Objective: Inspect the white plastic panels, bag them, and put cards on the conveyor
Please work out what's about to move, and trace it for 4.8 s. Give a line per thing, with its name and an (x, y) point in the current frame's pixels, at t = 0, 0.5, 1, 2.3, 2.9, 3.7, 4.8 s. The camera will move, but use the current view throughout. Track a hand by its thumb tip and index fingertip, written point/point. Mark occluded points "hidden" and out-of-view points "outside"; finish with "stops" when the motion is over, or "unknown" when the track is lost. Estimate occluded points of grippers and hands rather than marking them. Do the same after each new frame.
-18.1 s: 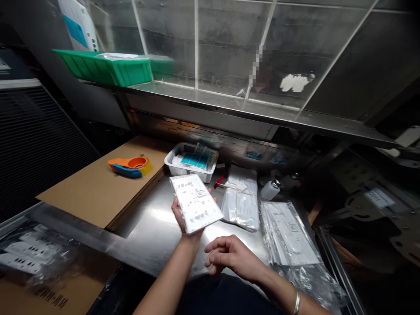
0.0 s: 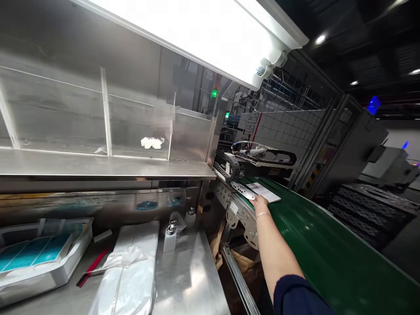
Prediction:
white plastic panel: (244, 191) (206, 228) outside outside outside (147, 313) outside
right hand: (258, 191)/(257, 192) (223, 220)/(216, 214) (148, 261)/(145, 261) outside outside/(134, 299) (160, 286)/(142, 306) outside

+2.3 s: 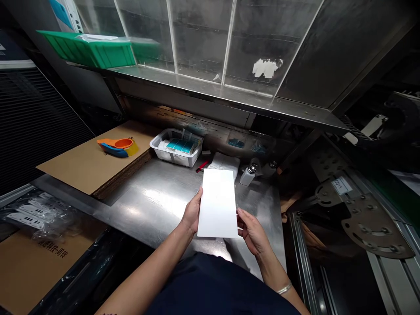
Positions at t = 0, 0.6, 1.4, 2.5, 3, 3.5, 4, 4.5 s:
white plastic panel: (218, 203) (221, 209) (237, 204) (221, 212) (220, 216) (218, 210) (195, 189) (191, 187)
left hand: (203, 187)/(216, 189) (209, 193)/(218, 190) (242, 232)/(236, 194) (212, 203)/(219, 201) (225, 226)/(215, 195) (215, 227)/(210, 196) (182, 175)/(200, 183) (176, 182)/(192, 177)
right hand: (240, 210)/(232, 212) (224, 205)/(229, 191) (246, 195)/(231, 198) (227, 211)/(228, 209) (230, 200)/(228, 203) (216, 231)/(214, 221) (231, 210)/(230, 200) (206, 217)/(205, 219)

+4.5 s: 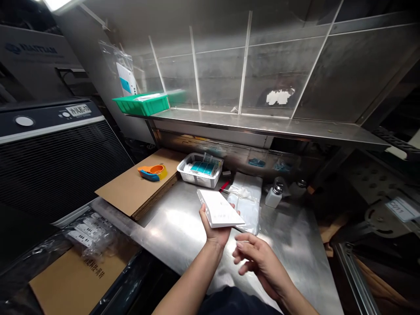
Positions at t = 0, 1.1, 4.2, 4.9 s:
white plastic panel: (220, 208) (215, 239) (200, 206) (200, 206)
white plastic panel: hidden hidden outside (252, 241)
clear plastic bag: hidden (243, 208) (198, 213) (198, 213)
left hand: (206, 204)/(220, 199) (210, 228)/(223, 227) (254, 209)/(259, 212) (233, 216)/(245, 217)
right hand: (239, 242)/(238, 244) (243, 220)/(246, 221) outside (260, 274)/(258, 270)

